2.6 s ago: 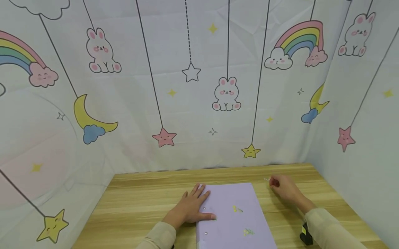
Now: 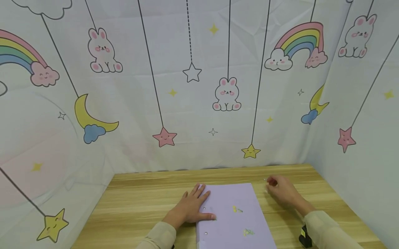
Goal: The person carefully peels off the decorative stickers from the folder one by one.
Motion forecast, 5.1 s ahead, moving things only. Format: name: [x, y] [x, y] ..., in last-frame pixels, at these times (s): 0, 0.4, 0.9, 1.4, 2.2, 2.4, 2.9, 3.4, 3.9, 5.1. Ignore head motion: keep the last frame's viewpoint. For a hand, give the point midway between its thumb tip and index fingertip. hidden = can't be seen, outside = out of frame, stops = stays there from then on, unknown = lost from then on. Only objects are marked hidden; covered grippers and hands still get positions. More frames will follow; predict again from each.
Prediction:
right hand: [262, 183] [260, 176] [255, 177] [249, 177] [238, 184] [236, 185] [231, 189] [228, 194] [230, 201] [231, 206]

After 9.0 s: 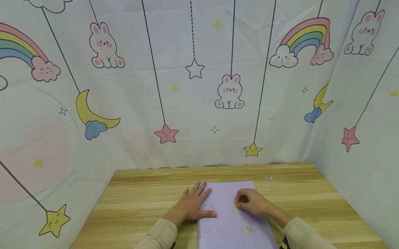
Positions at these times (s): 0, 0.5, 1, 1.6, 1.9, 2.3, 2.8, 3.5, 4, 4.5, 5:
yellow flower sticker: [237, 207] [237, 207] [238, 206] [238, 204] [239, 202] [241, 198] [248, 191] [263, 188] [273, 187] [276, 188] [274, 192]
right hand: [233, 203] [234, 202] [236, 202] [236, 199] [236, 196] [238, 193] [244, 187] [257, 183] [266, 182] [270, 185] [268, 188]

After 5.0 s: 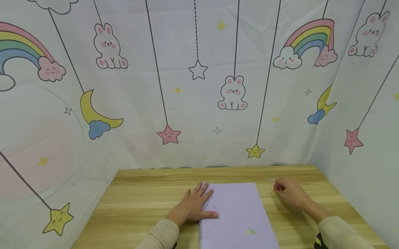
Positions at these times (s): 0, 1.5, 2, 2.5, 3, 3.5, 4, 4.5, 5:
yellow flower sticker: [276, 194] [276, 196] [275, 198] [275, 200] stops
right hand: [270, 190] [270, 191] [270, 194] [269, 199] [269, 200] [269, 199] [267, 194] [262, 185] [255, 183]

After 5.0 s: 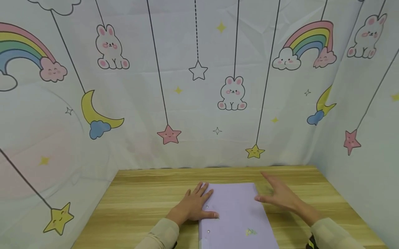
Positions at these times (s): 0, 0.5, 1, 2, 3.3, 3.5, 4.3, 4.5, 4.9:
right hand: [254, 183] [247, 185] [242, 194] [242, 222] [236, 223] stops

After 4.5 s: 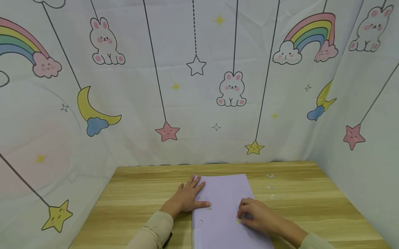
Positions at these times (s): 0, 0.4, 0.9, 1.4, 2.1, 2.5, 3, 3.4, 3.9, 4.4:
green and yellow bouquet sticker: [240, 221] [240, 221] [240, 221] [240, 221] [238, 223] [239, 223] [239, 222] [239, 221] [239, 218] [243, 212]
right hand: [236, 217] [236, 217] [236, 217] [236, 217] [236, 215] [236, 215] [237, 214] [238, 214] [238, 211] [241, 208]

